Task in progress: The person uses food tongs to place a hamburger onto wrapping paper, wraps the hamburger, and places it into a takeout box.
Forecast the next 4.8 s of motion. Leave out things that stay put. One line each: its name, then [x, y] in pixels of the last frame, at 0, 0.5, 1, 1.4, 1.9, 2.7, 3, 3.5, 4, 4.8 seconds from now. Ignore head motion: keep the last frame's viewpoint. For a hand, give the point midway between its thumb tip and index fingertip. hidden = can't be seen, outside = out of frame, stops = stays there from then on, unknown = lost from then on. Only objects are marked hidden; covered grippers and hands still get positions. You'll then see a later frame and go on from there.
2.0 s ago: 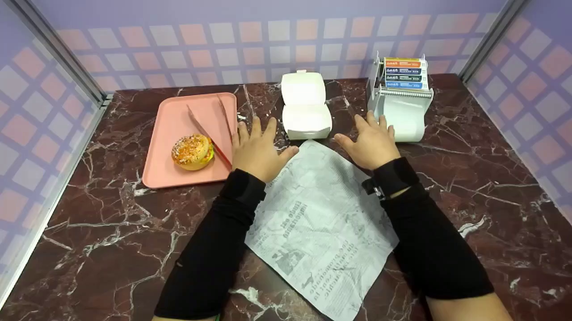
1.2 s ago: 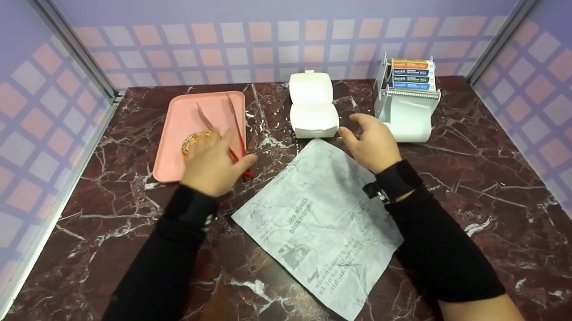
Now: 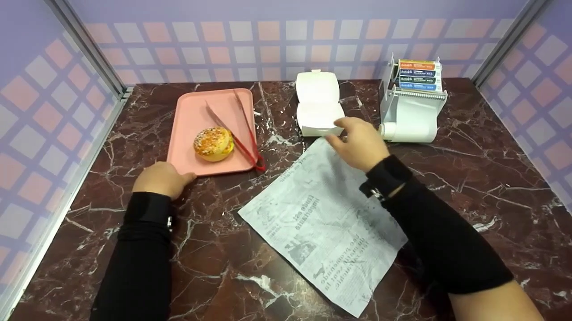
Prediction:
pink tray: [214, 132] [224, 129] stops
red-handled metal tongs: [240, 135] [252, 129] [250, 126] [261, 108] [262, 144] [258, 149] [260, 152] [270, 147] [353, 168] [382, 200]
sesame hamburger: [214, 144] [214, 144] [214, 144] [214, 144] [214, 144] [214, 144] [224, 138] [231, 132] [308, 154] [338, 188]
left hand: [183, 173] [198, 174] [200, 167] [202, 152] unknown
right hand: [325, 127] [265, 136] [260, 139] [275, 126] [277, 154] [278, 161] [276, 165] [288, 153] [378, 174] [405, 202]

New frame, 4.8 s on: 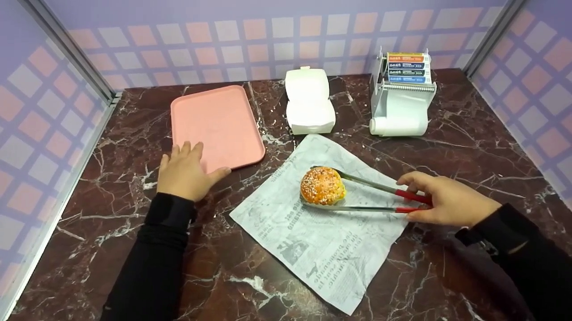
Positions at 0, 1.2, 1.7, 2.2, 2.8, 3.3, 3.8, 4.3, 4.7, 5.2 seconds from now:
red-handled metal tongs: [373, 196] [361, 152] [288, 138] [272, 137] [203, 139] stops
right hand: [396, 197] [388, 161] [305, 147] [291, 155] [356, 151] [355, 168] [355, 172] [344, 151] [334, 138] [329, 144]

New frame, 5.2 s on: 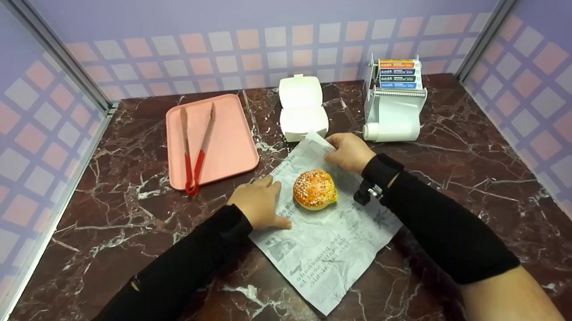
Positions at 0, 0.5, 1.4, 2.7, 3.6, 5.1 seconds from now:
sesame hamburger: [315, 190] [315, 190] [315, 190] [320, 192] [325, 195] hidden
left hand: [282, 200] [279, 191] [278, 191] [316, 187] [325, 199] [327, 198]
right hand: [322, 150] [321, 147] [313, 177] [321, 183] [321, 172] [359, 165]

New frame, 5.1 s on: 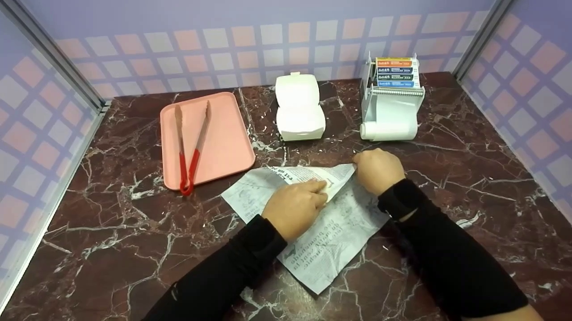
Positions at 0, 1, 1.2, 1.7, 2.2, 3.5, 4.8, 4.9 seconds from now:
newsprint-patterned wrapping paper: [318, 220] [315, 221] [315, 221] [315, 221] [314, 221] [313, 201] [318, 186] [318, 186]
left hand: [324, 198] [313, 191] [317, 185] [317, 185] [315, 185] [310, 184] [289, 182] [290, 181]
right hand: [356, 164] [328, 170] [327, 172] [328, 175] [330, 246] [338, 212] [358, 194] [355, 188]

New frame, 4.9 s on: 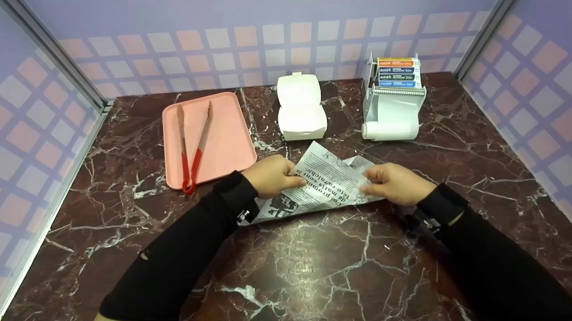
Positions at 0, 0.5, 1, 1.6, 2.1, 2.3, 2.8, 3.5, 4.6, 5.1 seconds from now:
newsprint-patterned wrapping paper: [320, 185] [313, 186] [311, 190] [306, 190] [305, 189] [306, 189] [315, 189] [316, 189] [321, 190] [308, 192]
left hand: [292, 180] [305, 176] [306, 166] [301, 172] [297, 182] [299, 182] [307, 189] [312, 186] [310, 192] [297, 193]
right hand: [357, 187] [320, 181] [314, 183] [303, 182] [303, 184] [303, 187] [315, 189] [314, 189] [331, 173] [307, 186]

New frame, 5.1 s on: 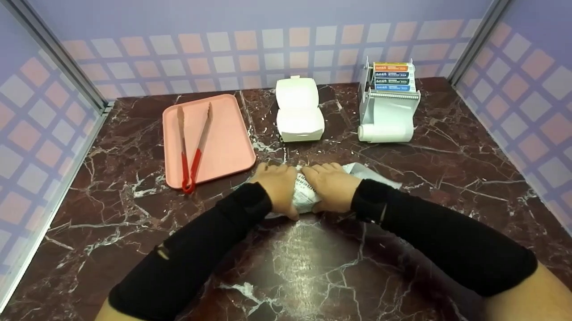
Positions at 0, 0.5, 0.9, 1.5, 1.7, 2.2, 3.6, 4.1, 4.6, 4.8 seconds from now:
newsprint-patterned wrapping paper: [306, 192] [297, 191] [294, 193] [293, 193] [293, 192] [294, 187] [307, 185] [319, 180] [314, 187] [311, 186]
left hand: [295, 192] [286, 190] [252, 191] [240, 200] [244, 191] [265, 173] [295, 159] [312, 166] [313, 169] [308, 174]

